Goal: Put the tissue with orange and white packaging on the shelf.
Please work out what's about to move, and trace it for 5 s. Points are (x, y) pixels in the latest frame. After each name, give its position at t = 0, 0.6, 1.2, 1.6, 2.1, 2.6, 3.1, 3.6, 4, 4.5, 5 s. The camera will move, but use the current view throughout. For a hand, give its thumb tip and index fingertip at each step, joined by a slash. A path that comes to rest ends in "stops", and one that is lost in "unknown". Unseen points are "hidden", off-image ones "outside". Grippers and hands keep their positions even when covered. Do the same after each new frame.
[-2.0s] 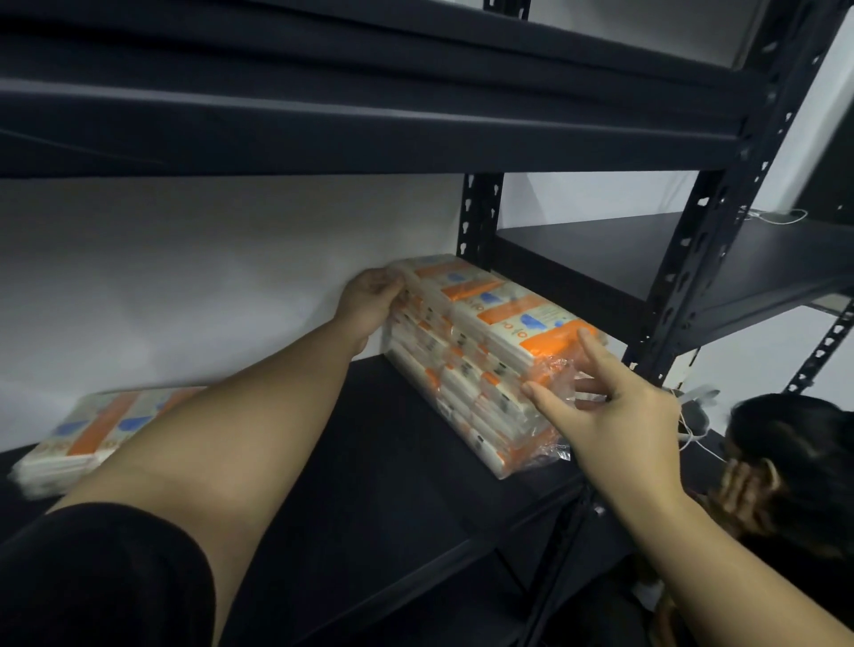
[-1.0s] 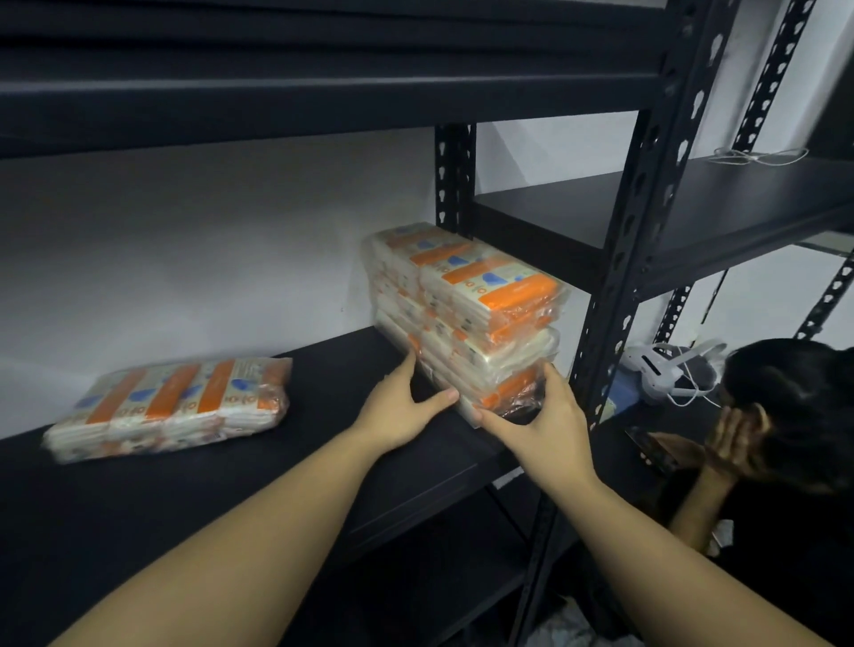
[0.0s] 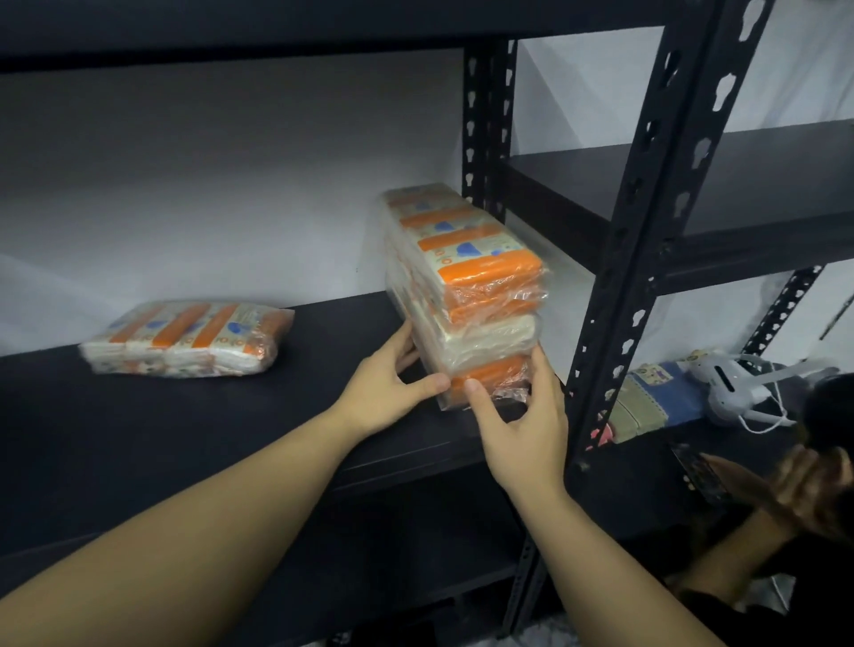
orange and white soft tissue pack: (187, 337) (187, 337) (187, 337) (180, 335) (219, 358) (217, 351) (269, 220) (417, 174) (427, 180) (421, 185) (405, 197)
left hand: (454, 380)/(424, 312) (457, 357)/(437, 316) (428, 373)/(392, 313) (279, 345)/(243, 317) (225, 373)/(233, 330) (169, 366)/(160, 342) (227, 239)/(218, 202) (395, 174)/(395, 159) (408, 181)/(408, 161) (404, 176)/(405, 168) (320, 342)/(321, 314)
right hand: (471, 382)/(531, 331) (471, 381)/(532, 333) (483, 394)/(535, 354) (440, 412)/(459, 393) (294, 431)/(308, 429) (235, 393)/(277, 345) (300, 267)/(339, 208) (439, 227)/(494, 175) (453, 235)/(501, 193) (463, 255)/(514, 200) (380, 393)/(430, 347)

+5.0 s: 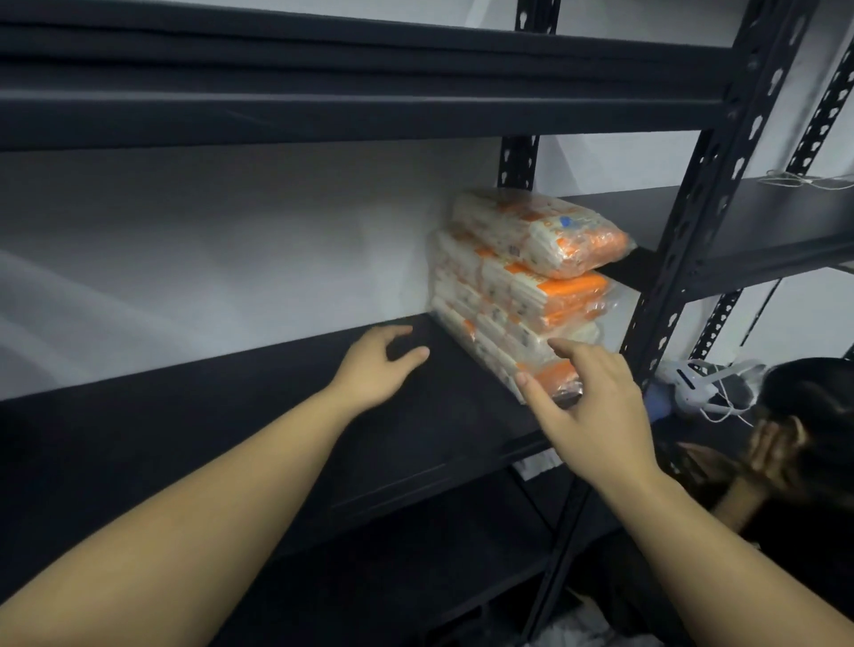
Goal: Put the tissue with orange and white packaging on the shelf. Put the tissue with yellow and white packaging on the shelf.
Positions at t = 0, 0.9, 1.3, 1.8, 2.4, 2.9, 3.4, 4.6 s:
left hand: (426, 351)/(412, 329) outside outside outside outside outside outside outside
right hand: (525, 378)/(550, 343) outside outside outside outside outside outside outside/(414, 629)

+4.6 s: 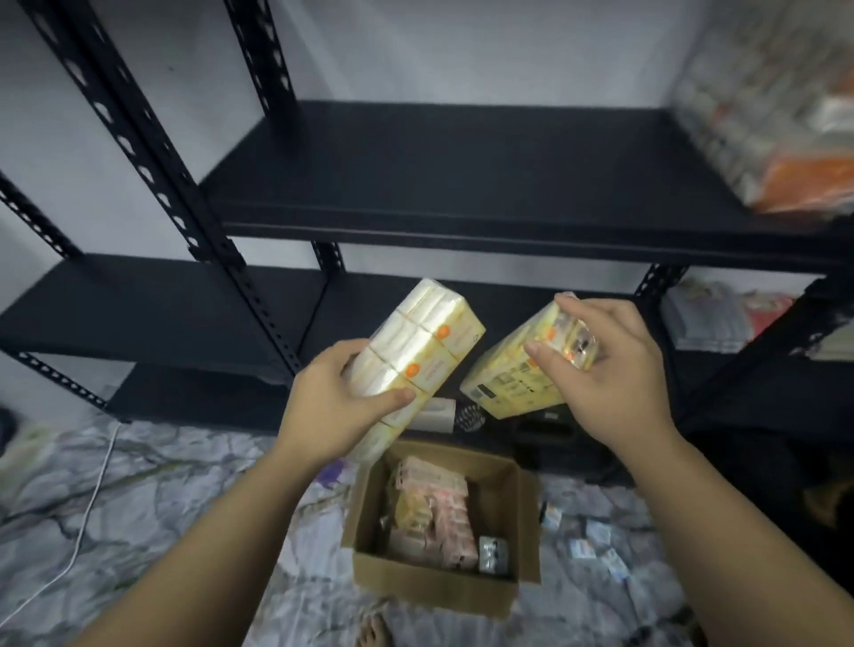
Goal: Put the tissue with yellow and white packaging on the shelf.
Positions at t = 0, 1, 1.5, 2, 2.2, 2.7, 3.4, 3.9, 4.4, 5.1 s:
yellow and white tissue pack: (407, 368) (360, 136) (375, 141) (380, 138) (376, 137) (406, 118) (411, 103) stops
yellow and white tissue pack: (528, 363) (500, 104) (517, 126) (518, 142) (525, 148) (537, 136) (540, 145) (596, 161) (522, 153) (463, 138)
left hand: (409, 396)/(379, 348) (374, 143)/(350, 118) (398, 131)/(377, 111) (408, 132)/(380, 108) (403, 134)/(381, 106) (424, 119)/(418, 88) (506, 151)/(507, 121) (554, 135)/(540, 107) (544, 150)/(528, 126) (444, 157)/(433, 102)
right hand: (534, 350)/(556, 302) (532, 86)/(571, 45) (548, 135)/(606, 79) (504, 110)/(535, 116) (491, 101)/(535, 120) (500, 159)/(535, 125) (538, 137)/(579, 122) (606, 141)/(642, 155) (548, 141)/(564, 142) (474, 145)/(492, 131)

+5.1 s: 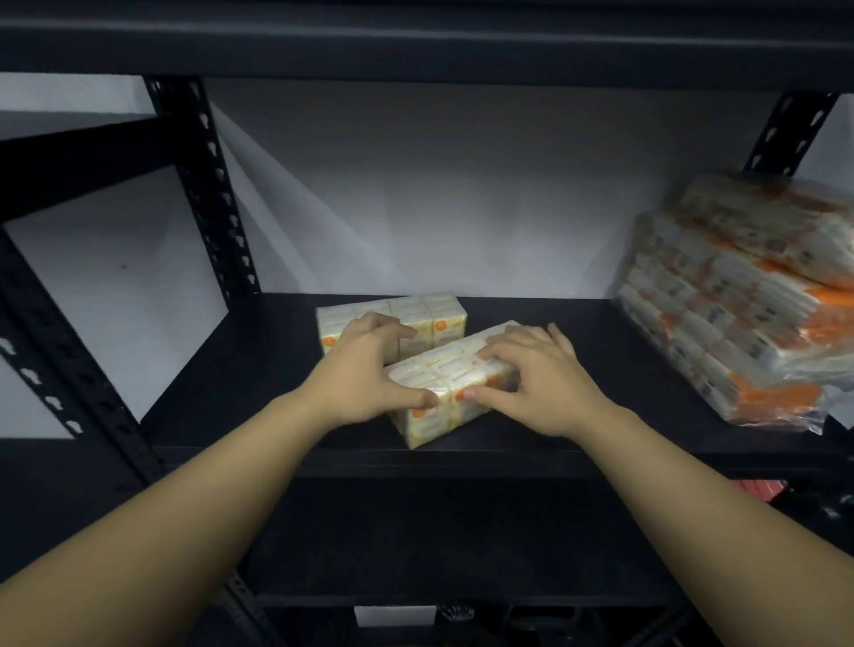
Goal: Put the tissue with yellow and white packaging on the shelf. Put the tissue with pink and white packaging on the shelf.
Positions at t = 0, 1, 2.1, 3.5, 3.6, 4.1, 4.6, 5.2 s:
yellow and white tissue pack: (392, 327) (389, 314) (383, 272) stops
yellow and white tissue pack: (456, 383) (402, 365) (384, 314) (377, 312) stops
left hand: (436, 398)/(416, 330) (360, 375)/(340, 342) (346, 308)/(346, 285) (412, 591)/(377, 507) (414, 632)/(380, 545) outside outside outside
right hand: (468, 386)/(477, 354) (433, 384)/(438, 317) (401, 329)/(423, 282) (480, 572)/(497, 506) (486, 616)/(501, 546) outside outside outside

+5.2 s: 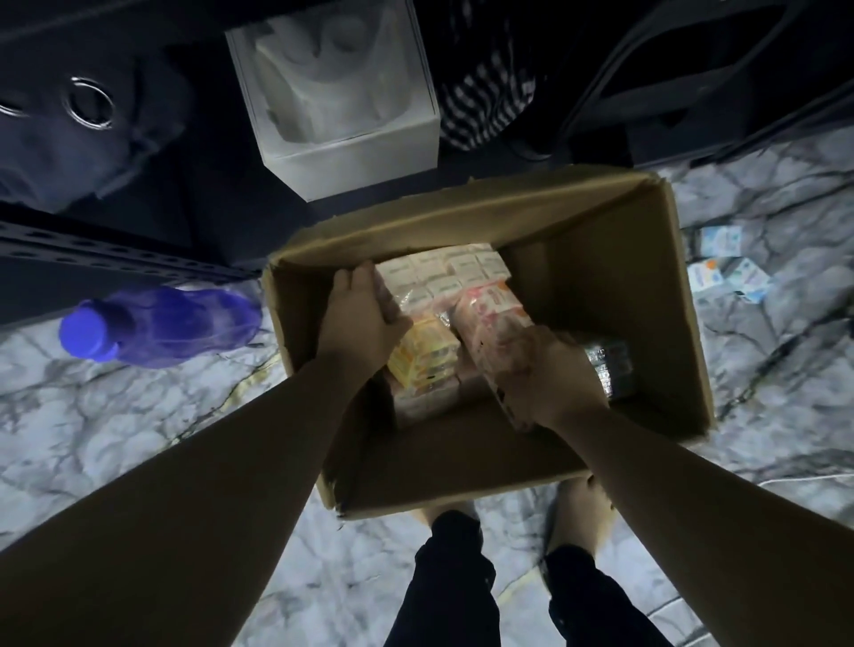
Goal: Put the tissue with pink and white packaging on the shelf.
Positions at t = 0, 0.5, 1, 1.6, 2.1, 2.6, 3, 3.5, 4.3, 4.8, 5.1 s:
pink and white tissue pack: (500, 350) (539, 369) outside hidden hidden hidden hidden hidden hidden hidden hidden
pink and white tissue pack: (438, 277) (428, 292) hidden hidden hidden hidden hidden hidden hidden hidden hidden
left hand: (410, 324)/(377, 269) (447, 338)/(383, 283) unknown
right hand: (511, 381)/(531, 343) (549, 402)/(563, 363) outside unknown

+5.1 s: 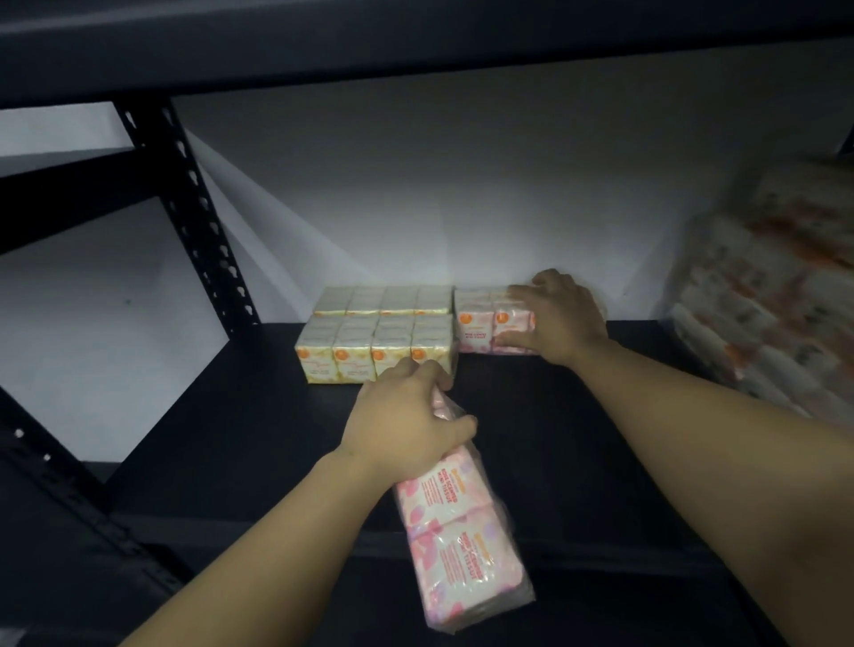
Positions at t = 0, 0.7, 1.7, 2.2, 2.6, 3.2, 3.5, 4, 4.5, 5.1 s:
pink and white tissue pack: (456, 514) (457, 511) (496, 458) (508, 452) (511, 452) (524, 469) (531, 472) (541, 442) (545, 436) (540, 369)
left hand: (475, 414)/(451, 383) (475, 412)/(450, 384) (452, 412)/(422, 366) (446, 399)/(431, 364) (474, 412)/(465, 394) (514, 388)/(509, 368) (561, 384)/(563, 353) (484, 423)/(476, 375) (485, 434)/(453, 365) (440, 464)/(416, 421)
right hand: (497, 343)/(511, 292) (502, 367)/(522, 340) (537, 495)/(536, 423) (558, 463)/(588, 388) (515, 416)/(606, 359) (515, 446)/(557, 413) (492, 487)/(545, 429) (609, 415)/(645, 392) (494, 444)/(510, 377) (506, 387)/(514, 330)

